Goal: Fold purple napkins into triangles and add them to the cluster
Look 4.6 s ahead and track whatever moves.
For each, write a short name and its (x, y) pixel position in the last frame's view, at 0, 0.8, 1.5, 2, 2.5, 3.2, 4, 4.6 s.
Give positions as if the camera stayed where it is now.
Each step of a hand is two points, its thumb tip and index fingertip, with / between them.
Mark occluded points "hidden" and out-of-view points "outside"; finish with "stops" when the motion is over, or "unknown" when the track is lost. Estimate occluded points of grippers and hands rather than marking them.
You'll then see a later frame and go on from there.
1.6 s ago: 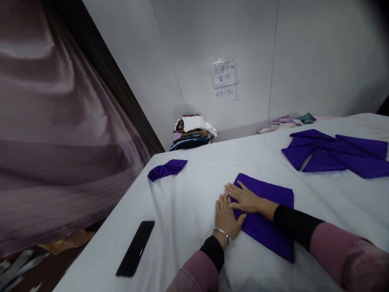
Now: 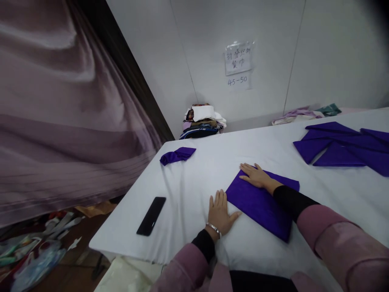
left hand: (240, 212)/(226, 193) (249, 193)/(238, 178) (243, 202)/(231, 186) (243, 203)/(231, 186) unknown

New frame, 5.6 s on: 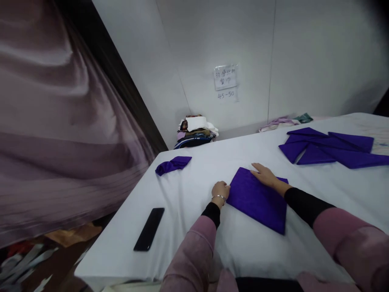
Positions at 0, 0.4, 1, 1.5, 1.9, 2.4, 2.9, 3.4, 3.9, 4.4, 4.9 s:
purple cloth napkin: (258, 198) (255, 196) (242, 192) (242, 189) (241, 190) stops
left hand: (229, 186)/(227, 185) (227, 185)/(227, 186) (218, 195)/(213, 191) (230, 211)/(231, 213) (232, 212)/(232, 213) (231, 213)/(232, 213) (235, 215)/(236, 211) (234, 215)/(236, 216) (230, 220)/(236, 212) (250, 236)/(248, 213) (250, 236)/(248, 214)
right hand: (251, 172)/(251, 165) (268, 180)/(268, 172) (249, 176)/(247, 169) (234, 211)/(233, 212) (238, 213)/(238, 216) (266, 214)/(266, 217) (273, 214)/(268, 213) (267, 218)/(261, 221) (272, 220)/(265, 222) (245, 241)/(236, 214) (280, 233)/(271, 210)

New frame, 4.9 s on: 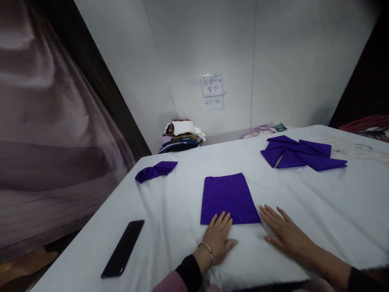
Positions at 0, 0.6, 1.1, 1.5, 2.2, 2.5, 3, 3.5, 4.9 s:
purple cloth napkin: (227, 198) (227, 198) (226, 193) (245, 172) (226, 216) (229, 196) (224, 209) (234, 215) (236, 222)
left hand: (237, 242)/(234, 220) (235, 236)/(235, 220) (229, 210)/(232, 210) (229, 154)/(231, 155) (209, 197)/(209, 200) (212, 177)/(214, 181) (207, 201)/(206, 203) (210, 191)/(208, 195) (207, 188)/(210, 193)
right hand: (264, 237)/(255, 214) (262, 244)/(250, 224) (255, 217)/(244, 201) (282, 187)/(279, 175) (257, 229)/(246, 201) (250, 205)/(243, 195) (245, 203)/(246, 188) (248, 193)/(251, 180) (208, 188)/(206, 189)

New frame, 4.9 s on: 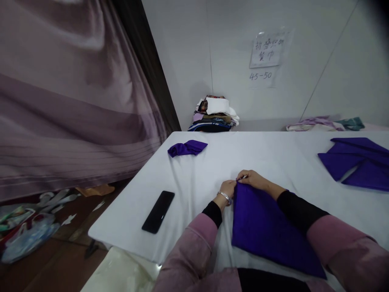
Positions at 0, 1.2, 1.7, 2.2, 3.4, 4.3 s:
purple cloth napkin: (267, 227) (264, 212) (268, 213) (264, 211) stops
left hand: (238, 180)/(240, 186) (235, 195)/(233, 183) (244, 219)/(241, 201) (247, 209)/(245, 194) (282, 187)/(286, 186) (280, 186)/(284, 181)
right hand: (240, 181)/(237, 181) (241, 170)/(240, 168) (236, 191)/(233, 178) (240, 189)/(237, 176) (295, 192)/(293, 192) (297, 192)/(293, 188)

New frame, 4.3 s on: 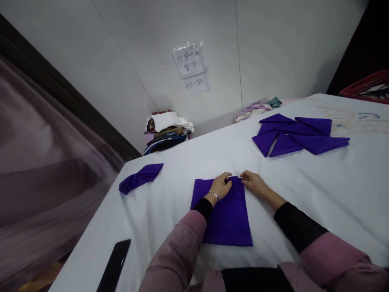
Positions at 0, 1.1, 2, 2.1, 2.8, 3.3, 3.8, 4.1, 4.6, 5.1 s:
purple cloth napkin: (222, 211) (223, 211) (223, 211) (223, 210) (223, 211) (225, 210) (229, 210) (244, 217) (243, 218) (232, 212)
left hand: (230, 182)/(232, 176) (235, 181)/(238, 179) (236, 176)/(238, 171) (237, 177)/(238, 169) (234, 176)/(235, 169) (220, 179)/(219, 174) (222, 193)/(215, 181) (243, 200)/(239, 183) (250, 274)/(251, 241) (239, 226)/(238, 211)
right hand: (243, 182)/(240, 179) (239, 182)/(236, 176) (239, 182)/(236, 174) (239, 182)/(235, 174) (237, 177)/(235, 180) (237, 183)/(241, 185) (246, 189)/(251, 190) (272, 207)/(272, 201) (276, 217)/(271, 214) (268, 247)/(257, 229)

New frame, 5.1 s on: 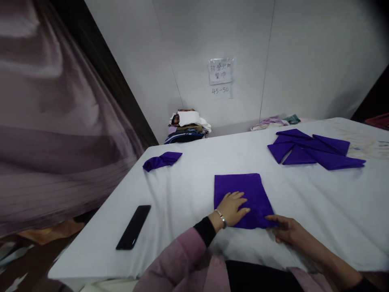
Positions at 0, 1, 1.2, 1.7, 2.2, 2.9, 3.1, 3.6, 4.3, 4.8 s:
purple cloth napkin: (242, 200) (235, 200) (234, 199) (232, 197) stops
left hand: (248, 210)/(248, 200) (239, 219)/(231, 201) (230, 222)/(219, 200) (216, 229)/(210, 209) (215, 235)/(210, 216) (212, 224)/(214, 220) (212, 227)/(213, 221) (211, 226)/(213, 224) (208, 228)/(213, 225) (206, 228)/(212, 229)
right hand: (272, 231)/(262, 219) (235, 189)/(232, 190) (227, 185)/(224, 184) (222, 183)/(219, 178) (221, 183)/(218, 178) (225, 180)/(224, 176) (225, 182)/(223, 178) (225, 180)/(222, 177) stops

